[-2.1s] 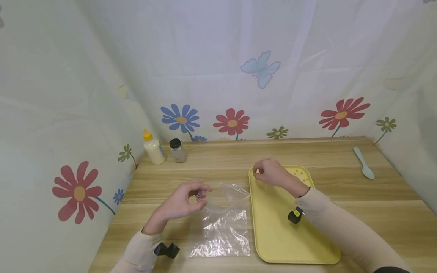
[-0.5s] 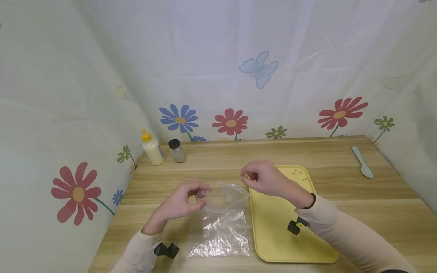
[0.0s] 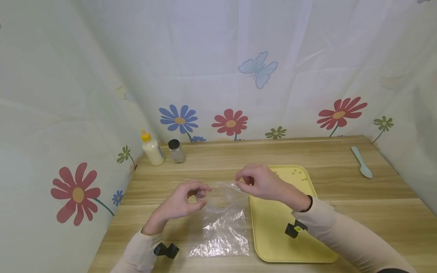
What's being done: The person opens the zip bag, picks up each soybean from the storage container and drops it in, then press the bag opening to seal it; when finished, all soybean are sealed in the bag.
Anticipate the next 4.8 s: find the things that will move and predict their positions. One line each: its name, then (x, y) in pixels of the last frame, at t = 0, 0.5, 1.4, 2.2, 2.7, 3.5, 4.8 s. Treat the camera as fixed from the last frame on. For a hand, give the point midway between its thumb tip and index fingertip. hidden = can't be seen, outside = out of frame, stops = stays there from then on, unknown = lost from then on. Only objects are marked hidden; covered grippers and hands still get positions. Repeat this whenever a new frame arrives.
right hand: (231, 183) (228, 187) (229, 186) (242, 179) (250, 175) (257, 172) (266, 173)

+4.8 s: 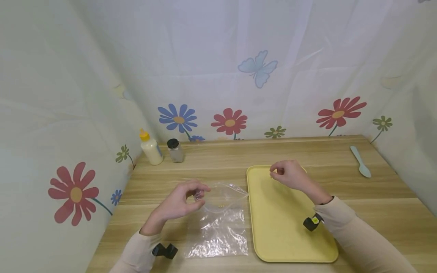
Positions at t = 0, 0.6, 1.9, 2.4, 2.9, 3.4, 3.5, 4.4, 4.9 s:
small yellow soybean: (273, 174) (273, 174) (272, 177) (272, 177) (270, 177) (268, 175) (268, 175) (259, 174) (253, 175)
right hand: (265, 172) (267, 175) (266, 177) (266, 177) (265, 177) (262, 174) (262, 174) (254, 175) (247, 177)

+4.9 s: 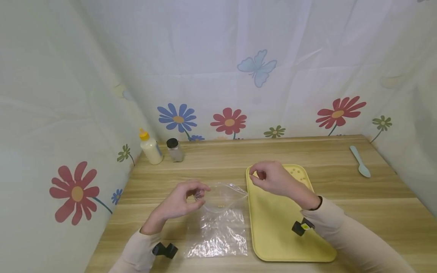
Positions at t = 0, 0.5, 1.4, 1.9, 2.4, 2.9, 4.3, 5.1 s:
small yellow soybean: (251, 175) (245, 179) (238, 184) hidden hidden hidden hidden hidden
right hand: (246, 176) (240, 181) (233, 186) (239, 182) (251, 169) (257, 165) (268, 169) (269, 170)

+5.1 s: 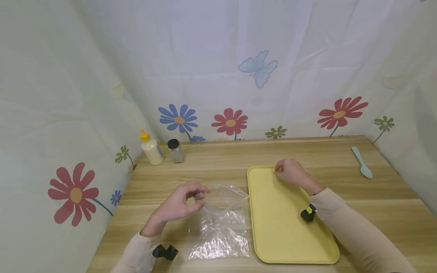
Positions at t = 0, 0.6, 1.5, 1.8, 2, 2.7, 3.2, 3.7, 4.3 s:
small yellow soybean: (276, 172) (276, 173) (274, 173) (272, 172) (270, 171) (262, 172) (255, 177) (247, 180) (242, 186)
right hand: (270, 171) (272, 172) (269, 171) (267, 171) (265, 170) (256, 172) (250, 176) (244, 181) (237, 187)

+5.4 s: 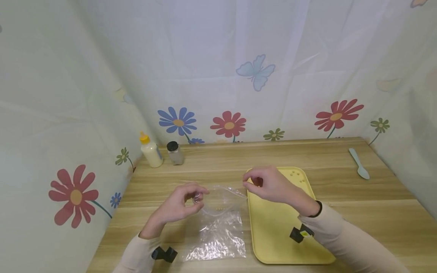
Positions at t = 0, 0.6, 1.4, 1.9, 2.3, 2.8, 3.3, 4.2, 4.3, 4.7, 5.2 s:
right hand: (239, 184) (252, 178) (261, 175) (265, 173) (267, 172) (269, 172) stops

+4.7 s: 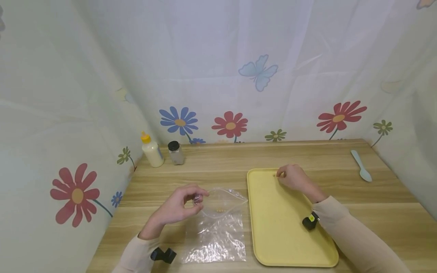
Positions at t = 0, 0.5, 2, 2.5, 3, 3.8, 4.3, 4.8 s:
small yellow soybean: (278, 177) (277, 177) (263, 176) (254, 178) (247, 182) (236, 192) hidden hidden
right hand: (272, 176) (271, 176) (257, 176) (250, 179) (242, 184) (232, 193) (232, 193) (239, 187)

